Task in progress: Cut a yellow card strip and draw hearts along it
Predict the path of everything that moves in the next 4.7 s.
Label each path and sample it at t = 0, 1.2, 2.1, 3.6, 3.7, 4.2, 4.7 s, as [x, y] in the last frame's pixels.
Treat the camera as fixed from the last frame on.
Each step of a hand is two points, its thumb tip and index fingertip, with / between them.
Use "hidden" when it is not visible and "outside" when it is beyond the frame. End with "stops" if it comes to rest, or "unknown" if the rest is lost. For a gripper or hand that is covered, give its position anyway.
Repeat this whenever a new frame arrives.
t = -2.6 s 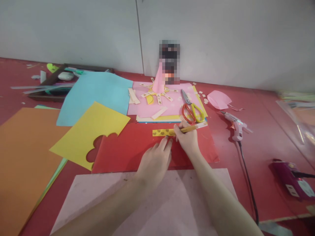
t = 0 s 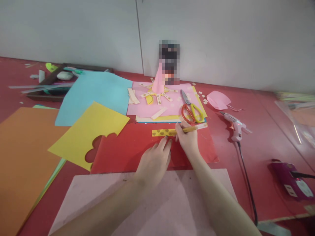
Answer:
yellow pen with clear cap: [190, 129] [190, 129] [190, 130] [205, 131] [204, 131] [202, 130] [188, 134]
right hand: [177, 124]/[180, 134] [178, 124]/[181, 133] [178, 126]/[181, 134] [195, 119]/[191, 124] [195, 119]/[190, 124] [192, 120]/[189, 123] [178, 124]/[176, 124]

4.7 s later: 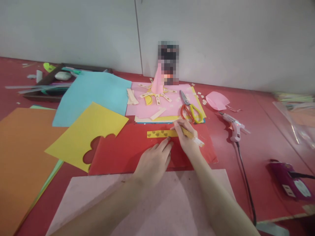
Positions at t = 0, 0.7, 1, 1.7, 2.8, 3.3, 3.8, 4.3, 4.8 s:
left hand: [167, 153]/[172, 144] [169, 155]/[176, 151] [172, 160]/[178, 155] [168, 153]/[173, 142] stops
right hand: [177, 124]/[176, 124] [178, 123]/[176, 123] [178, 123]/[176, 123] [178, 124]/[180, 128] [175, 124]/[180, 133] stops

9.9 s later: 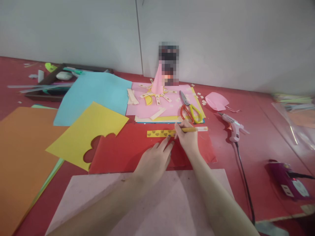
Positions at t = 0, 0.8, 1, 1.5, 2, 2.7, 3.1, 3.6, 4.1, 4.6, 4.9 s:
yellow pen with clear cap: [190, 130] [189, 131] [188, 131] [189, 130] [203, 131] [193, 133] [191, 134] [189, 134] [189, 134] [195, 133] [191, 130]
right hand: [176, 124]/[181, 132] [176, 125]/[180, 132] [176, 125]/[181, 133] [177, 124]/[180, 131] [189, 120]/[185, 123] [181, 124]/[177, 125] [178, 125]/[175, 127] [177, 126]/[174, 127] [178, 125]/[173, 127] [180, 123]/[174, 129] [179, 122]/[176, 128]

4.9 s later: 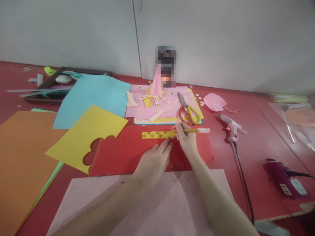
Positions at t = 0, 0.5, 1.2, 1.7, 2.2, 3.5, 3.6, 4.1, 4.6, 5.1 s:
right hand: [178, 123]/[175, 130] [172, 126]/[178, 135] [172, 128]/[178, 136] [173, 128]/[178, 135] [172, 127]/[177, 135] [173, 127]/[178, 135] [174, 127]/[178, 135] [175, 128]/[179, 135] [175, 129]/[179, 135] [173, 127]/[178, 135]

